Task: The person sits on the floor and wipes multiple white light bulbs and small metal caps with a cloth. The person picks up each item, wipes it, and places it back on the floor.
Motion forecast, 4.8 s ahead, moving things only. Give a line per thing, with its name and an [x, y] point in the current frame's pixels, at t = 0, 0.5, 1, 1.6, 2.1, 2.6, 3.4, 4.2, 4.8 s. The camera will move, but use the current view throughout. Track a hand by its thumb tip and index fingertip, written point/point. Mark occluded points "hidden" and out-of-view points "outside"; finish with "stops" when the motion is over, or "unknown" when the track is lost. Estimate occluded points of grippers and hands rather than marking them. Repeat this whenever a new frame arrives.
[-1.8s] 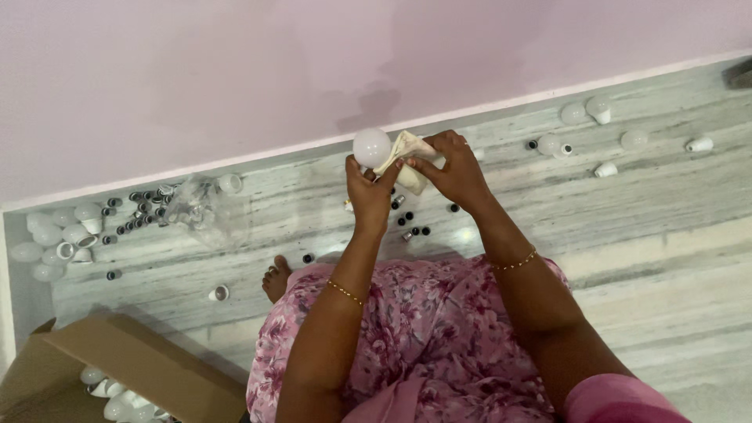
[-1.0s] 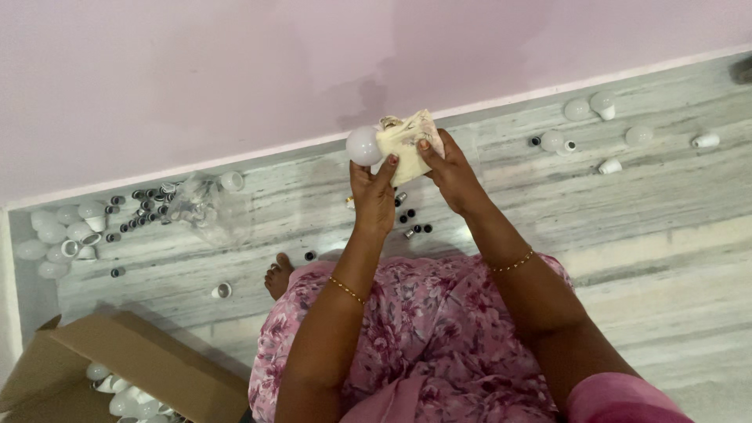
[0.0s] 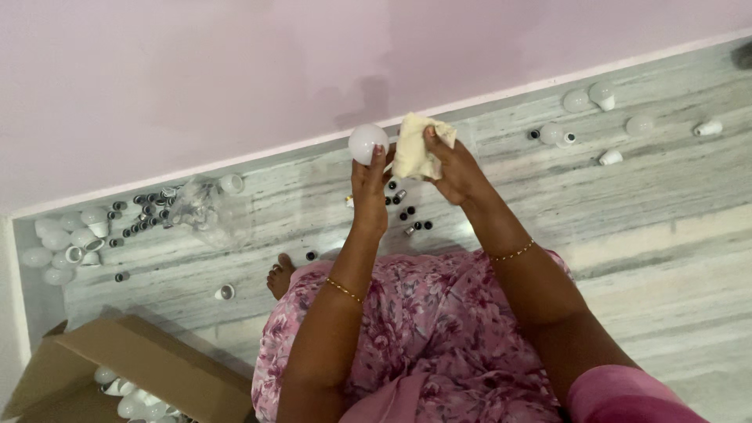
frosted white bulb dome: [368, 145] [393, 165] [414, 165] [421, 165] [427, 160] [416, 170] [426, 180] [423, 162] [356, 146]
left hand: [377, 153]/[377, 141] [412, 174]/[392, 153] [428, 178]/[411, 159] [432, 187]/[417, 161] [434, 180]/[428, 173] [425, 187]/[413, 150] [440, 202]/[405, 130] [431, 184]/[411, 131] [362, 148]/[345, 146]
right hand: [432, 129]/[418, 129] [402, 164]/[405, 136] [426, 129]/[405, 127] [437, 133]/[417, 135] [453, 115]/[408, 132] [423, 130]/[406, 128] [435, 131]/[414, 133] [439, 121]/[412, 134] [412, 162]/[415, 131]

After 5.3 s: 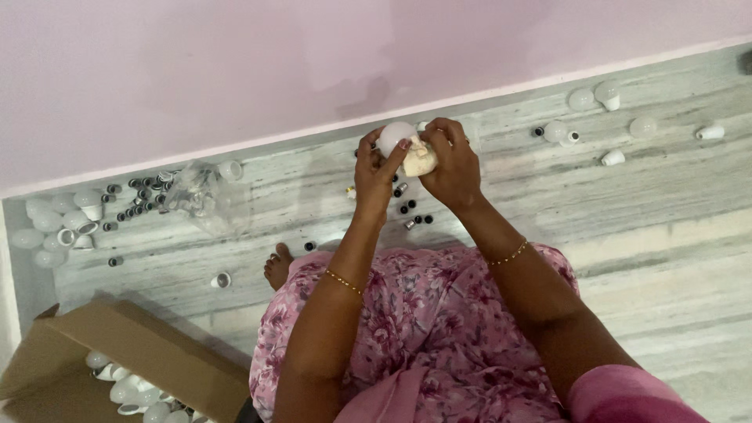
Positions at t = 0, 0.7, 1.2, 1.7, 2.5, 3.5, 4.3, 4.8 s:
cream cloth: [419, 157] [447, 144] [446, 141] [450, 140] [433, 153] [429, 133] [445, 178] [438, 180]
frosted white bulb dome: [397, 140] [424, 136] [421, 141] [425, 135] [408, 139] [312, 113] hidden hidden
left hand: [405, 143]/[388, 128] [422, 147]/[403, 128] [422, 163]/[407, 125] [423, 163]/[408, 114] [407, 142]/[396, 125] [323, 124]/[282, 103] [173, 255]/[135, 243] [401, 276]/[397, 235]
right hand: [412, 155]/[423, 136] [429, 140]/[439, 117] [422, 145]/[417, 134] [427, 145]/[426, 133] [416, 149]/[426, 121] [419, 141]/[422, 130] [451, 182]/[452, 166] [432, 186]/[442, 179]

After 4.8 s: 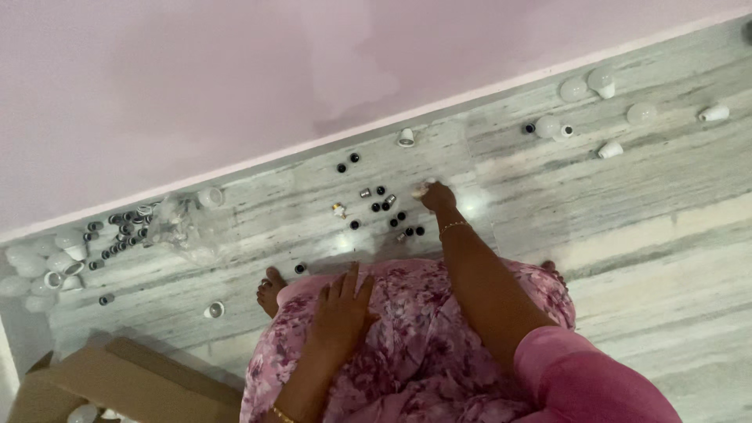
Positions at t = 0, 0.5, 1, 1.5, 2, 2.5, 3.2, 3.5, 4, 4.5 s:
cream cloth: [421, 192] [427, 211] [414, 195] [401, 208] [379, 211] [405, 217] [417, 183] [418, 190] [411, 196] [417, 195]
white plastic bulb housing: [430, 182] [395, 222] [382, 199] [386, 199] [390, 199] [394, 199] [368, 183] [379, 199] [385, 203] [391, 195]
left hand: [377, 315]/[372, 270] [398, 248]/[394, 205] [379, 200]/[369, 186] [390, 210]/[396, 197] [377, 210]/[380, 208] [385, 203]/[384, 183] [366, 185]/[367, 185] [392, 209]/[371, 187] [385, 197]/[387, 197] [385, 194]/[379, 181]
right hand: [415, 198]/[425, 189] [412, 215]/[399, 198] [413, 211]/[421, 179] [395, 228]/[410, 188] [390, 228]/[383, 183] [384, 219]/[385, 191] [416, 186]/[415, 170] [412, 196]/[412, 179] [398, 206]/[401, 182] [402, 204]/[400, 182]

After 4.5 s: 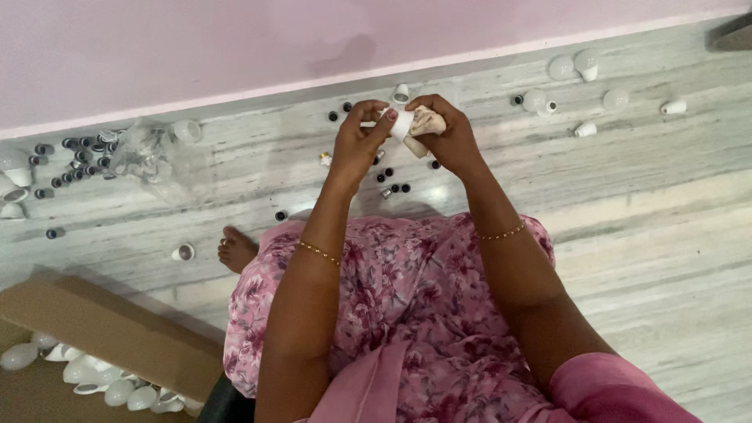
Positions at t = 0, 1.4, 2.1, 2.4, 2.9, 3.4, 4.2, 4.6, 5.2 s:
cream cloth: [425, 126] [433, 120] [442, 117] [440, 119] [438, 120] [445, 117] [444, 124] stops
white plastic bulb housing: [399, 123] [406, 116] [418, 118] [416, 119] [410, 115] [418, 116] [421, 123] [420, 121] [419, 118]
left hand: [395, 119]/[387, 108] [406, 128]/[404, 95] [414, 132]/[401, 111] [416, 128]/[405, 117] [409, 124]/[400, 106] [421, 130]/[396, 113] [417, 136]/[415, 105] [417, 131]/[417, 100] [415, 129]/[410, 84]
right hand: [408, 135]/[409, 110] [415, 130]/[411, 104] [419, 130]/[415, 101] [417, 136]/[410, 106] [420, 122]/[419, 101] [421, 131]/[421, 101] [424, 133]/[415, 118] [419, 130]/[408, 115] [423, 136]/[416, 117]

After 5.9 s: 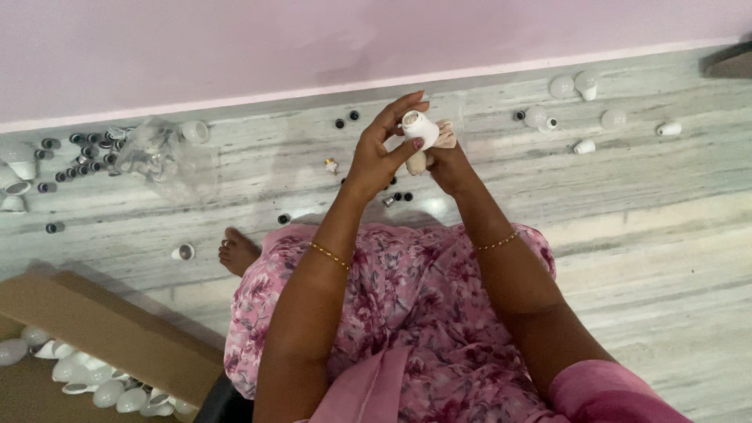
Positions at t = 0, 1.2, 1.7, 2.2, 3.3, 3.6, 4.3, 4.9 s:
cream cloth: [442, 139] [434, 121] [404, 123] [420, 125] [431, 119] [425, 123] [441, 120] [423, 136]
white plastic bulb housing: [419, 129] [399, 115] [389, 122] [404, 131] [416, 131] [425, 142] [391, 107] [389, 117]
left hand: [423, 143]/[418, 94] [394, 116]/[391, 94] [390, 127]/[393, 115] [404, 137]/[403, 128] [414, 132]/[412, 125] [401, 136]/[414, 130] [394, 118]/[390, 107] [394, 118]/[382, 121]
right hand: [425, 145]/[422, 131] [437, 120]/[431, 109] [405, 138]/[405, 103] [419, 131]/[416, 110] [426, 123]/[420, 102] [444, 111]/[417, 111] [433, 113]/[433, 99] [411, 137]/[414, 117]

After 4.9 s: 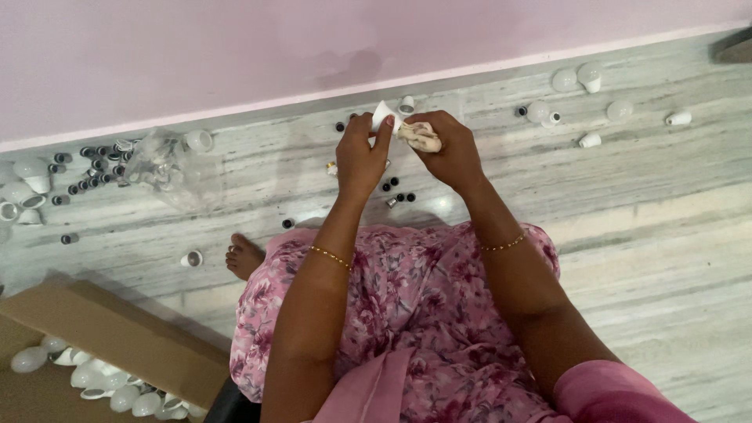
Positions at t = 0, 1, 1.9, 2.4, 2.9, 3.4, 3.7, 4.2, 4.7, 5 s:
cream cloth: [419, 136] [439, 125] [444, 125] [432, 129] [425, 132] [402, 224] hidden hidden hidden hidden
white plastic bulb housing: [385, 119] [118, 185] hidden hidden hidden hidden hidden hidden hidden hidden
left hand: [390, 120]/[379, 123] [97, 187]/[98, 175] outside outside outside [370, 123]/[361, 109] [420, 140]/[409, 117] [403, 143]/[399, 125] stops
right hand: [408, 138]/[409, 118] [433, 111]/[423, 115] [435, 114]/[435, 115] [424, 119]/[427, 117] [413, 125]/[421, 120] [414, 227]/[408, 217] [398, 208]/[390, 195] [384, 196]/[379, 176] [383, 177]/[378, 161] [384, 169]/[391, 154]

